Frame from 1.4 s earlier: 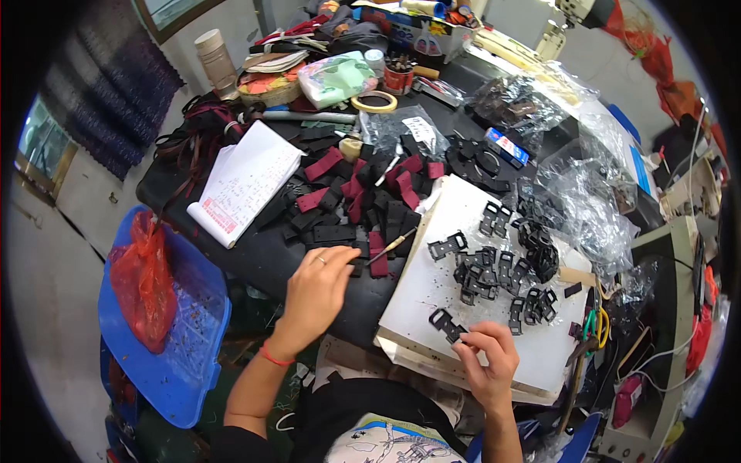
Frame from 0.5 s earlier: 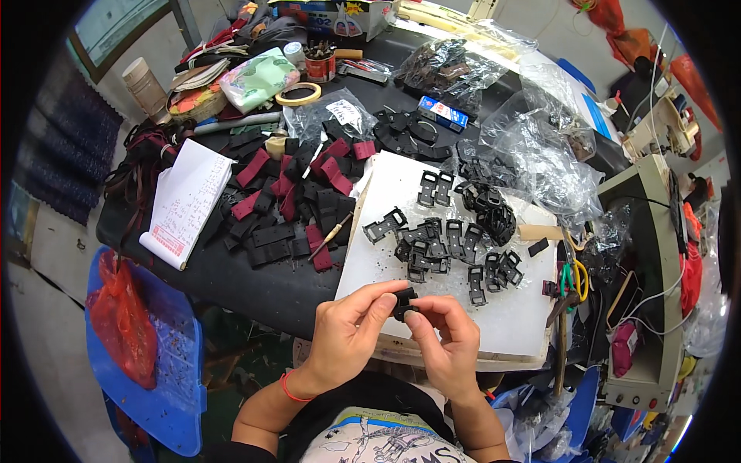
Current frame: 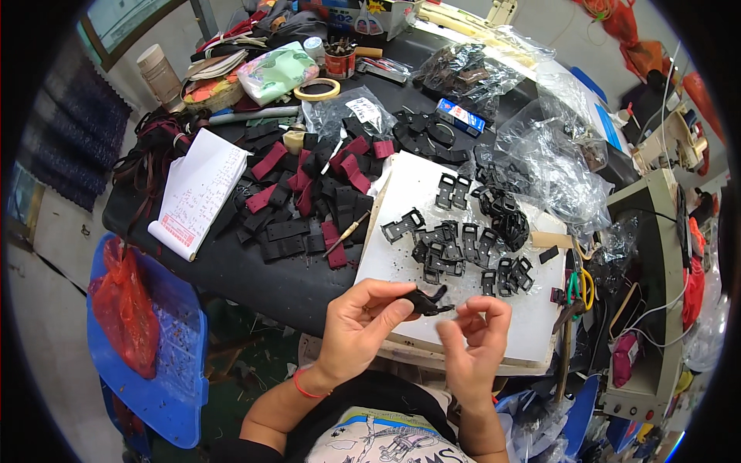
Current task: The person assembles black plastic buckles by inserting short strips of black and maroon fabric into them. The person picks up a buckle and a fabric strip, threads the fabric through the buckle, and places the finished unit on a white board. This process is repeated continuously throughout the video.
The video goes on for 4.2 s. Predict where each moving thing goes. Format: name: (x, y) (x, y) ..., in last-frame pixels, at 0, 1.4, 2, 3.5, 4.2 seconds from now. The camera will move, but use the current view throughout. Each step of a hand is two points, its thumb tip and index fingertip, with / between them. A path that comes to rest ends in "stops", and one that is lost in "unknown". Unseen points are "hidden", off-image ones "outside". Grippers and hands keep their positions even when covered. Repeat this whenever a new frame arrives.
black plastic buckle: (433, 308) (427, 315) (417, 322) hidden hidden
black fabric strip: (418, 300) (434, 304) (417, 316) hidden hidden
black plastic buckle: (489, 284) (489, 284) (489, 284) (442, 270) (425, 308)
left hand: (411, 313)/(416, 286) (410, 322)/(399, 280) (422, 328)/(419, 323) (413, 256)/(421, 245) (425, 292)/(413, 313)
right hand: (439, 319)/(461, 302) (424, 325)/(435, 312) (428, 312)/(429, 305) (463, 298)/(468, 287) (435, 313)/(448, 304)

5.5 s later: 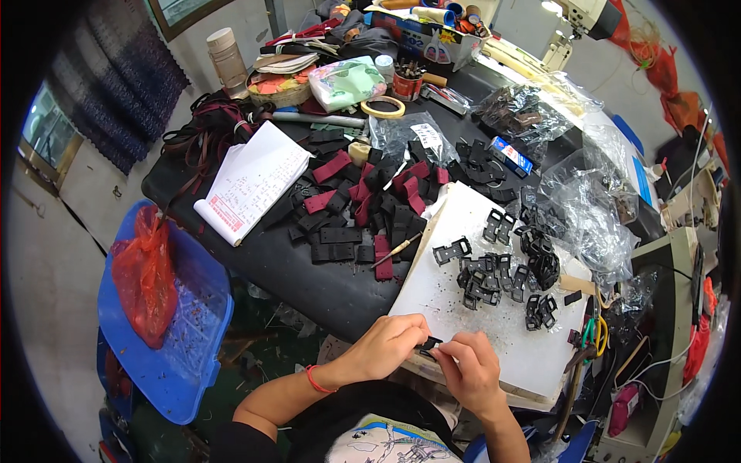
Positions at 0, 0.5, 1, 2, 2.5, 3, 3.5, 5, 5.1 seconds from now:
black plastic buckle: (430, 345) (417, 340) (451, 330) (446, 330) (457, 330) (456, 350) (451, 345) (446, 330) (446, 331)
black fabric strip: (333, 251) (333, 251) (363, 271) (441, 321) (442, 320) (454, 338) (450, 342) (445, 326) (444, 328)
left hand: (422, 331)/(421, 340) (409, 327)/(409, 339) (346, 255)/(339, 248) (433, 323)/(441, 308) (433, 325)/(440, 300) (440, 344)/(454, 330) (446, 357)/(455, 326) (428, 347)/(437, 316) (426, 345)/(435, 317)
right hand: (433, 356)/(444, 343) (429, 348)/(434, 335) (440, 340)/(451, 325) (447, 336)/(453, 327) (457, 339)/(483, 324) (458, 357)/(476, 338) (458, 344)/(470, 333) (464, 323)/(461, 325) (462, 322)/(461, 326)

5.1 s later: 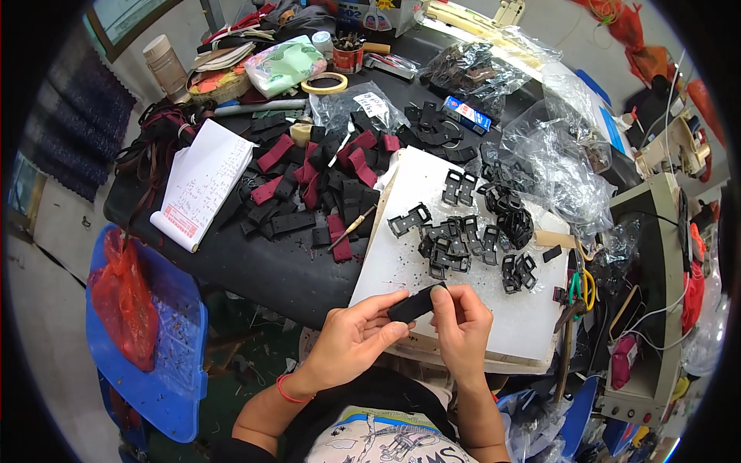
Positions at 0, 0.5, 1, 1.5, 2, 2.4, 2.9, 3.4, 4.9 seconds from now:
black plastic buckle: (417, 307) (412, 304) (419, 285) (412, 308) (422, 309) (420, 307) (435, 138) hidden hidden
black fabric strip: (416, 303) (410, 302) (417, 280) (415, 304) (417, 306) (415, 308) (433, 137) hidden hidden
black plastic buckle: (490, 244) (490, 244) (490, 244) (490, 244) (490, 244) (490, 244) (490, 244) (456, 279) (391, 364)
left hand: (397, 325)/(404, 293) (387, 295)/(403, 284) (397, 297)/(405, 278) (405, 323)/(417, 306) (409, 324)/(413, 301) (403, 316)/(413, 298) (442, 149)/(439, 133) (462, 285)/(453, 280) (389, 346)/(402, 359)
right hand: (433, 294)/(434, 298) (423, 303)/(435, 309) (420, 303)/(432, 291) (418, 306)/(423, 296) (447, 295)/(439, 300) (452, 291)/(439, 295) (498, 256)/(499, 232) (476, 281)/(482, 270) (404, 375)/(407, 361)

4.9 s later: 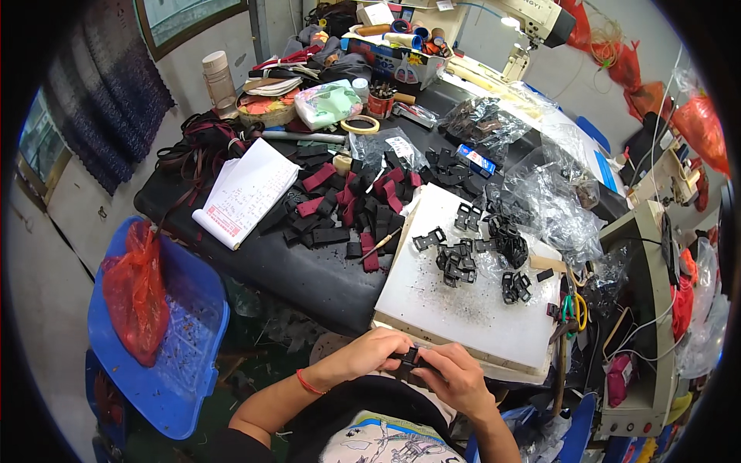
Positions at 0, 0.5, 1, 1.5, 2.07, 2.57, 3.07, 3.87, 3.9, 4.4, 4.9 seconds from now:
black plastic buckle: (408, 359) (462, 326) (441, 323) (455, 299) (462, 287) (445, 316) (445, 313) (443, 309) (442, 310) (434, 311) (443, 318)
black fabric strip: (331, 236) (336, 231) (411, 272) (454, 291) (452, 278) (446, 303) (446, 303) (445, 302) (444, 304) (434, 305) (440, 314)
left hand: (406, 344)/(416, 357) (340, 236)/(341, 226) (400, 267)/(405, 260) (445, 302)/(447, 290) (445, 293)/(445, 271) (434, 305)/(443, 300) (436, 309)/(444, 298) (442, 315)/(448, 315) (442, 315)/(447, 313) (436, 315)/(435, 308) (432, 333)/(438, 304)
right hand: (418, 369)/(423, 353) (443, 343)/(452, 338) (441, 328)/(449, 316) (454, 308)/(458, 299) (456, 310)/(486, 291) (445, 326)/(456, 310) (447, 319)/(452, 310) (461, 312)/(463, 297) (459, 314)/(459, 299) (448, 307)/(448, 302) (450, 305)/(451, 304)

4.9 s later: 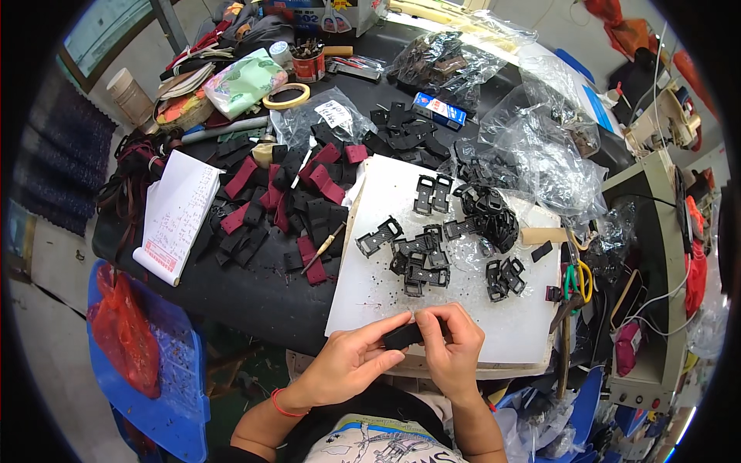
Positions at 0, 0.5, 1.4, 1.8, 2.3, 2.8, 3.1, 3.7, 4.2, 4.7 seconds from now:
black plastic buckle: (431, 277) (431, 277) (443, 276) (448, 303) (403, 326) (410, 311) (399, 328) (370, 341) (431, 307) (413, 313)
black fabric strip: (202, 240) (202, 240) (202, 240) (202, 240) (202, 240) (202, 240) (202, 240) (202, 240) (185, 230) (410, 300)
left hand: (397, 358)/(403, 316) (382, 333)/(395, 310) (426, 286)/(424, 254) (431, 313)/(428, 299) (400, 312)/(392, 320) (410, 308)/(417, 301) (391, 331)/(396, 321) (359, 329)/(366, 329) (190, 236)/(183, 222) (391, 302)/(401, 285)
right hand: (418, 316)/(421, 314) (407, 320)/(417, 312) (456, 288)/(463, 266) (462, 300)/(465, 287) (416, 351)/(425, 323) (408, 339)/(420, 322) (415, 330)/(416, 313) (387, 350)/(386, 333) (420, 324)/(431, 303) (412, 322)/(419, 307)

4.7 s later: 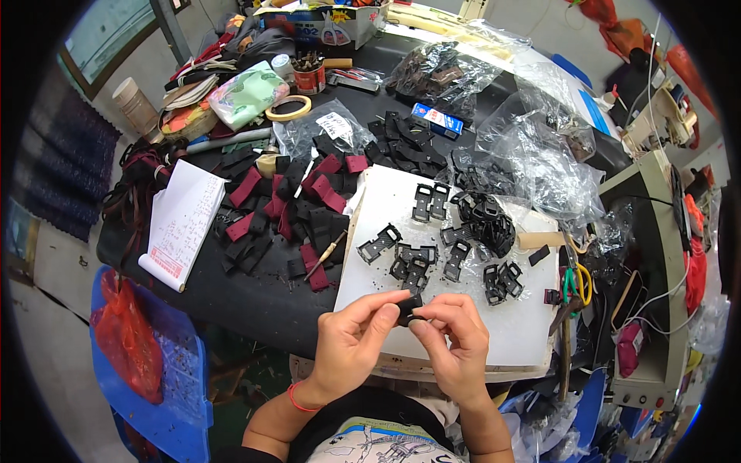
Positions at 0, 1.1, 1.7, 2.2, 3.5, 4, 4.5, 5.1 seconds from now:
black plastic buckle: (411, 317) (415, 331) (418, 336) (409, 336) (411, 337) (404, 331) (396, 337) hidden
black fabric strip: (409, 304) (415, 318) (419, 331) (407, 331) (406, 337) (398, 330) (392, 336) hidden
left hand: (390, 306)/(400, 290) (402, 338)/(413, 311) (402, 331)/(398, 283) (411, 339)/(414, 329) (387, 343)/(400, 319) (380, 323)/(400, 311) (384, 335)/(397, 320) (428, 196)/(429, 173)
right hand: (411, 325)/(417, 311) (412, 341)/(429, 321) (420, 340)/(425, 325) (422, 330)/(423, 314) (402, 326)/(410, 325) (404, 317)/(410, 313) (397, 322)/(405, 317) (434, 286)/(437, 274)

